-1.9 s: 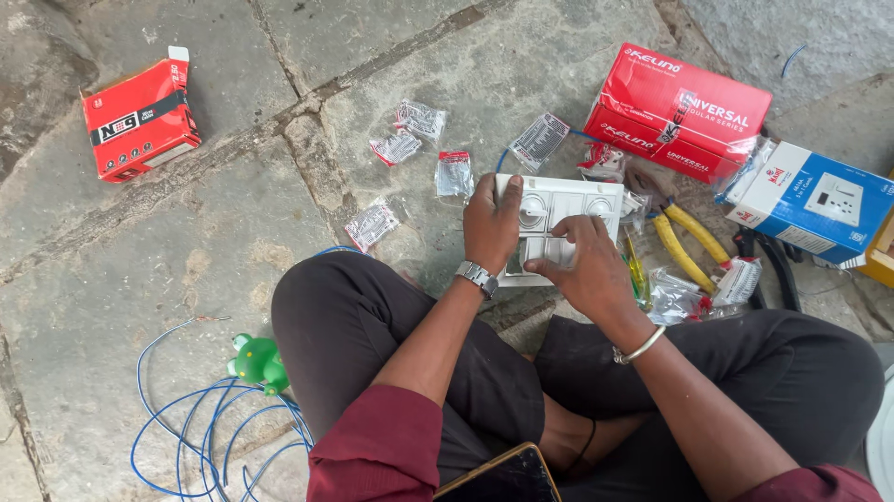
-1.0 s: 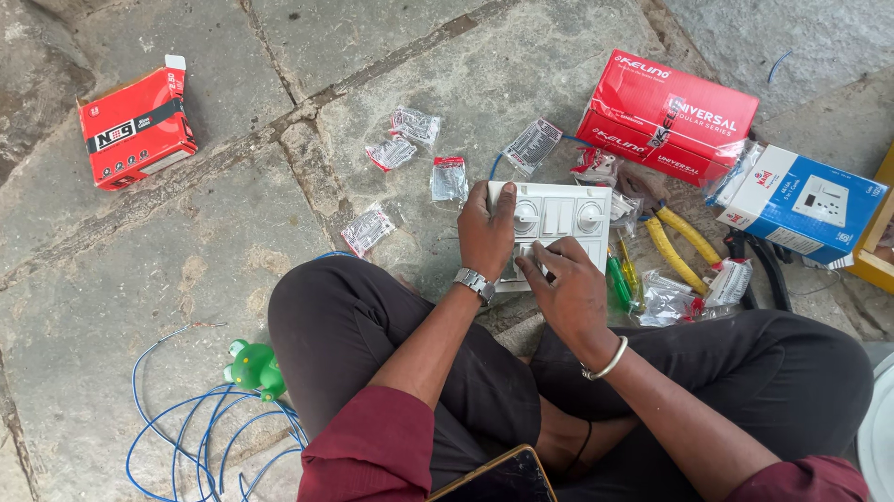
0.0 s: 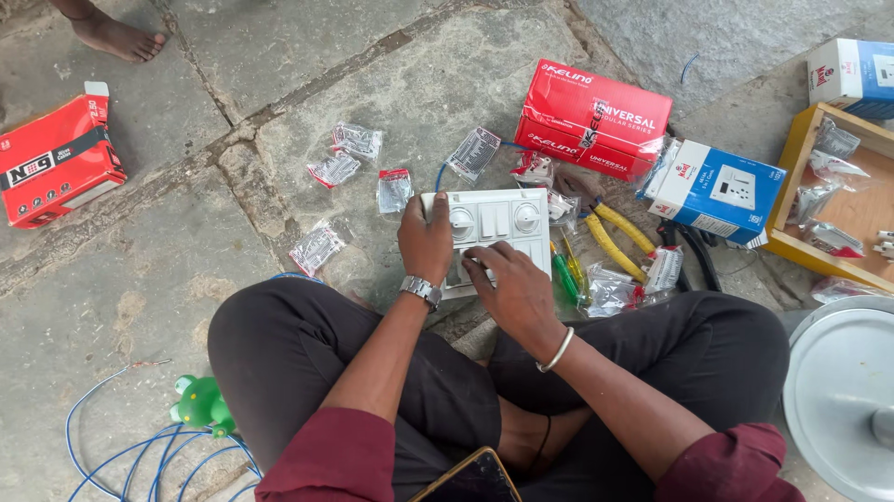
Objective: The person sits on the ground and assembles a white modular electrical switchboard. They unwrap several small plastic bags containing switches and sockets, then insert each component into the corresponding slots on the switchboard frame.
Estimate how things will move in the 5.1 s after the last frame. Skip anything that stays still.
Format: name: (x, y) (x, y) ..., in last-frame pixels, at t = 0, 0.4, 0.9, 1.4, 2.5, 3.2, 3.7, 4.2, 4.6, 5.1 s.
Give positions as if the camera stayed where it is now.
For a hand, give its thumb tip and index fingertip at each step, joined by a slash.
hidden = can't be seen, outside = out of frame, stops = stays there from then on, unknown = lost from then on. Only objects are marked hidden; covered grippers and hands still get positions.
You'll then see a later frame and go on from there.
white modular switchboard: (486, 243) (479, 247) (471, 252) stops
white switch module: hidden hidden (536, 181) (520, 208) (505, 234) (500, 247) (499, 247) (516, 207) (513, 218) (502, 216)
small clear plastic wrapper with red strip: (562, 208) (562, 208) (530, 179) (516, 206) (501, 235) (496, 247) (495, 248) (512, 206) (509, 217) (496, 214)
left hand: (440, 195)/(438, 205) (436, 212)/(402, 213) (495, 213)/(483, 191) (520, 228)/(510, 182) (520, 230)/(518, 222) (506, 226)/(511, 232) (509, 219)/(514, 236) (512, 225)/(499, 198) (505, 216)/(488, 222) (469, 205)/(464, 195)
right hand: (470, 267)/(472, 255) (574, 206)/(578, 182) (561, 206)/(567, 194) (553, 214)/(547, 190) (534, 228)/(530, 210) (524, 237)/(525, 227) (560, 229)/(556, 227) (534, 223)/(524, 218) (538, 228)/(519, 215) (527, 231)/(510, 214)

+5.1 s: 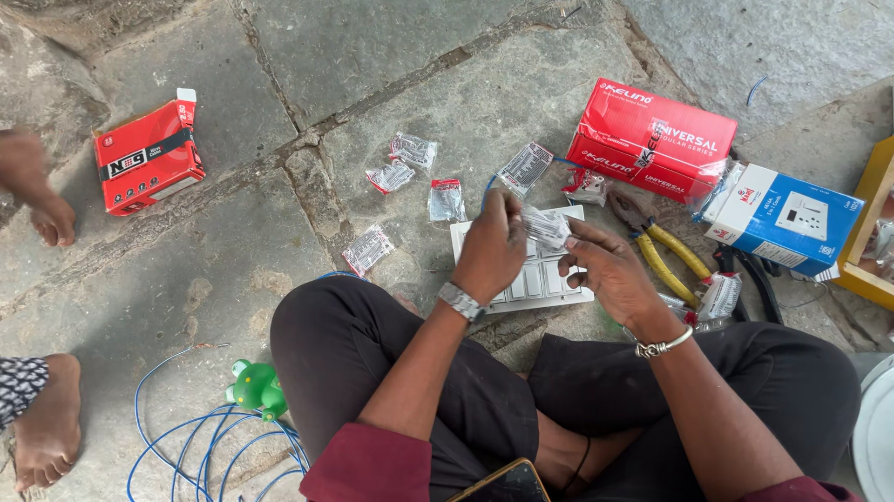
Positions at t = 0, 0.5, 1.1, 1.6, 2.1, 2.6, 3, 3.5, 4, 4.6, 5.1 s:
white modular switchboard: (521, 261) (521, 261) (521, 261) (521, 261) (521, 261) (520, 258) (540, 258) stops
white switch module: (549, 229) (540, 241) (560, 226) (553, 228) (561, 242) (586, 246) (523, 277) (519, 281) (511, 281) hidden hidden
small clear plastic wrapper with red strip: (543, 226) (535, 236) (398, 165) (371, 133) stops
left hand: (518, 215)/(512, 206) (516, 217)/(513, 214) (453, 210)/(430, 170) (543, 233)/(545, 207) (552, 250)/(558, 230) (487, 230)/(442, 235) (518, 211)/(504, 214) (516, 208)/(503, 210) (513, 207)/(502, 209) (511, 210)/(500, 213) (511, 211)/(502, 216)
right hand: (574, 245)/(557, 227) (558, 250)/(546, 236) (588, 236)/(576, 223) (585, 252)/(575, 225) (564, 254)/(569, 238) (585, 239)/(576, 232) (531, 278)/(534, 261) (521, 277)/(522, 263) (513, 269)/(521, 264) stops

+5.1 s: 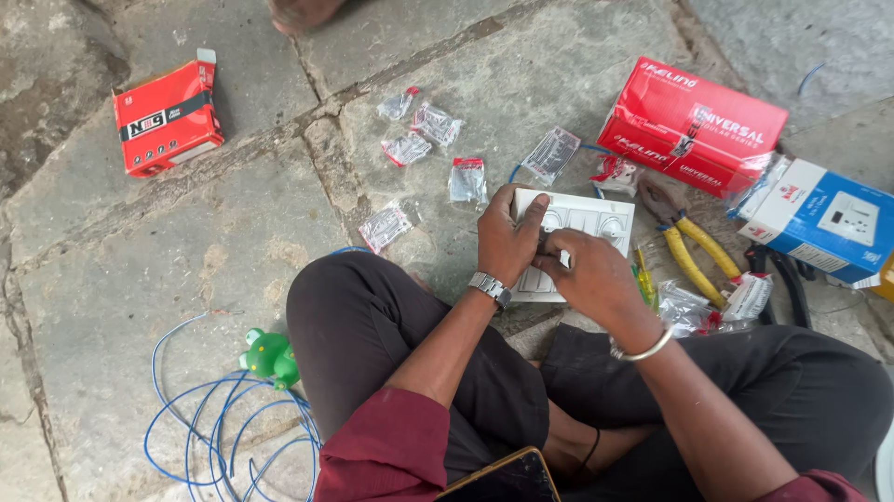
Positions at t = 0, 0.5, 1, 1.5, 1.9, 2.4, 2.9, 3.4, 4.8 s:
white modular switchboard: (568, 247) (571, 248) (576, 244) (564, 243) (556, 256) (580, 234) (520, 232) (554, 277) (562, 278)
white switch module: hidden hidden (535, 266) (524, 264) (511, 284) (526, 264) hidden hidden hidden
yellow tester screwdriver: (644, 273) (644, 273) (644, 273) (644, 273) (644, 273) (644, 273) (644, 273) (651, 265) (609, 264)
empty clear printed plastic wrapper: (550, 155) (550, 155) (550, 155) (550, 155) (550, 155) (550, 155) (600, 118) (630, 105) (593, 107)
left hand: (546, 198)/(535, 201) (544, 197)/(534, 197) (537, 195)/(535, 196) (529, 197)/(523, 200) (533, 248)/(488, 218) (537, 252)/(494, 187) (476, 178)/(511, 177) (537, 199)/(551, 206) (544, 198)/(555, 207)
right hand: (539, 262)/(550, 257) (542, 263)/(580, 226) (547, 291)/(544, 257) (536, 294)/(530, 261) (633, 236)/(658, 212) (638, 229)/(646, 220) (555, 330)/(564, 314) (653, 278)/(667, 271) (608, 274)/(618, 259)

